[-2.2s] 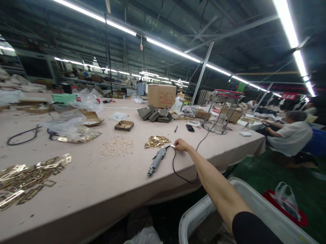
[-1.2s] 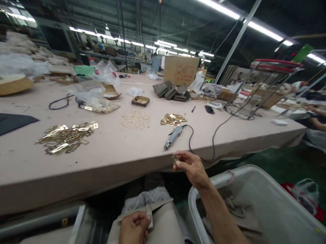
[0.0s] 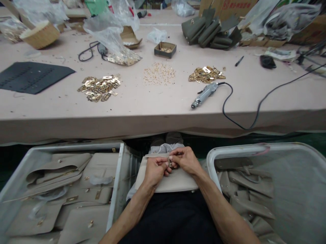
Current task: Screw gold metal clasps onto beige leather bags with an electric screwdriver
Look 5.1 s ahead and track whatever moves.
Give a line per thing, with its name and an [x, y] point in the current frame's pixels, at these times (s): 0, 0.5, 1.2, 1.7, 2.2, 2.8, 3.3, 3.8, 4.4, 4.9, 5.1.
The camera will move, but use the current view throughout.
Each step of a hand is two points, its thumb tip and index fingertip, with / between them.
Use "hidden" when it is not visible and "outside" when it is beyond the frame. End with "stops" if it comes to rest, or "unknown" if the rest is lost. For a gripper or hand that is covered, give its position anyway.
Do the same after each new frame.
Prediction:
left hand: [171, 163]/[172, 162] [170, 165]/[171, 164] [173, 164]/[172, 165] [171, 164]/[170, 163] [172, 158]/[171, 156] [175, 158]/[177, 155] [175, 158]/[178, 158] [174, 156]/[177, 161] stops
right hand: [168, 158]/[169, 157] [170, 158]/[169, 158] [170, 160]/[170, 161] [173, 166]/[170, 166] [175, 158]/[174, 162] [177, 156]/[176, 162] [175, 157]/[173, 161] [175, 157]/[174, 163] stops

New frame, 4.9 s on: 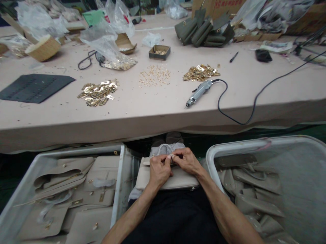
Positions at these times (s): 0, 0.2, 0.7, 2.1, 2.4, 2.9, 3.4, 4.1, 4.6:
gold clasp plate: [171, 159] [171, 159] [172, 159] [170, 157] [170, 157] [171, 158] [169, 165] [166, 157] [164, 157]
left hand: [171, 156]/[174, 162] [171, 157]/[173, 161] [171, 157]/[173, 161] [173, 159]/[172, 158] [173, 158]/[171, 157] [174, 158]/[172, 158] [170, 164]/[168, 163] [168, 160]/[165, 157] [164, 160]/[162, 158]

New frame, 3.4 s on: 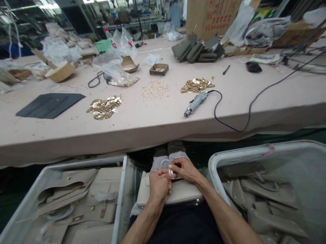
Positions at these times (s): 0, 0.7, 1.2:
gold clasp plate: [171, 174] [168, 165] [166, 166]
left hand: [171, 172]/[170, 171] [169, 168]/[166, 166] [166, 169]/[164, 166]
right hand: [169, 165]/[172, 171] [168, 162]/[170, 169] [166, 161]/[167, 166]

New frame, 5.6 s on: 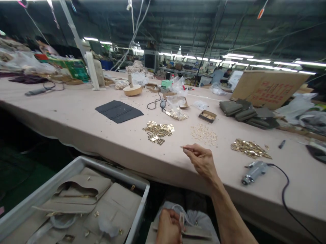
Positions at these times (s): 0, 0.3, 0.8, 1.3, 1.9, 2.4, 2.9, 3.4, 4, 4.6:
beige leather bag: [183, 237] outside outside outside outside outside outside outside outside outside
gold clasp plate: [182, 219] [185, 222] [192, 219] [193, 220] [194, 221] [194, 222] [194, 224] [194, 226] [196, 222] [195, 225]
gold clasp backing frame: [182, 147] [196, 210] [198, 211] [197, 215] [196, 218] [196, 220] [196, 222] [197, 225] [197, 219] [196, 221]
left hand: [181, 226]/[179, 218] [187, 224]/[186, 223] [194, 222]/[194, 222] [195, 223]/[197, 223] [199, 223]/[198, 224] [198, 224]/[198, 224] [197, 224]/[199, 226] [194, 223]/[197, 224] [198, 225]/[199, 225] [195, 225]/[198, 226]
right hand: [184, 149]/[183, 147] [197, 210]/[193, 204] [198, 209]/[197, 208] [198, 211]/[196, 213] [198, 215]/[197, 215] [198, 215]/[197, 215] [200, 218]/[195, 215] stops

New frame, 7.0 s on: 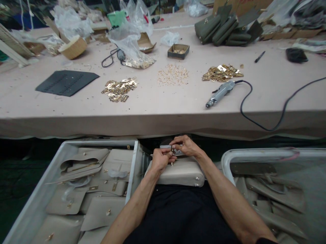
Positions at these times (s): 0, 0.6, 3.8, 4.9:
beige leather bag: [177, 172] [177, 172] hidden [172, 156]
gold clasp plate: [171, 153] [171, 152] hidden [166, 147]
gold clasp backing frame: [173, 147] [171, 150] hidden [166, 147]
grey electric screwdriver: [221, 94] [221, 94] [187, 78] [186, 78]
right hand: [173, 147]/[170, 147] [173, 148]/[169, 147] [184, 67]/[188, 71] [183, 66]/[187, 71]

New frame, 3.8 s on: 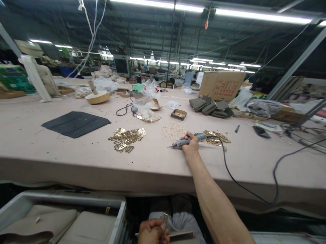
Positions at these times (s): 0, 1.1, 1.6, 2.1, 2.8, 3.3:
beige leather bag: hidden [174, 240] outside outside outside outside
gold clasp plate: hidden [165, 221] [166, 230] [169, 231] [168, 230] [168, 236]
gold clasp backing frame: hidden [166, 220] [167, 229] [170, 230] [168, 228] [169, 234]
grey electric screwdriver: [190, 140] [189, 140] [199, 151] [206, 204] [192, 206] [184, 210]
right hand: [187, 132]/[190, 135] [186, 131]/[190, 135] [199, 140]/[202, 144] [190, 197]/[196, 198] [175, 203]/[180, 202] [165, 214]/[171, 214]

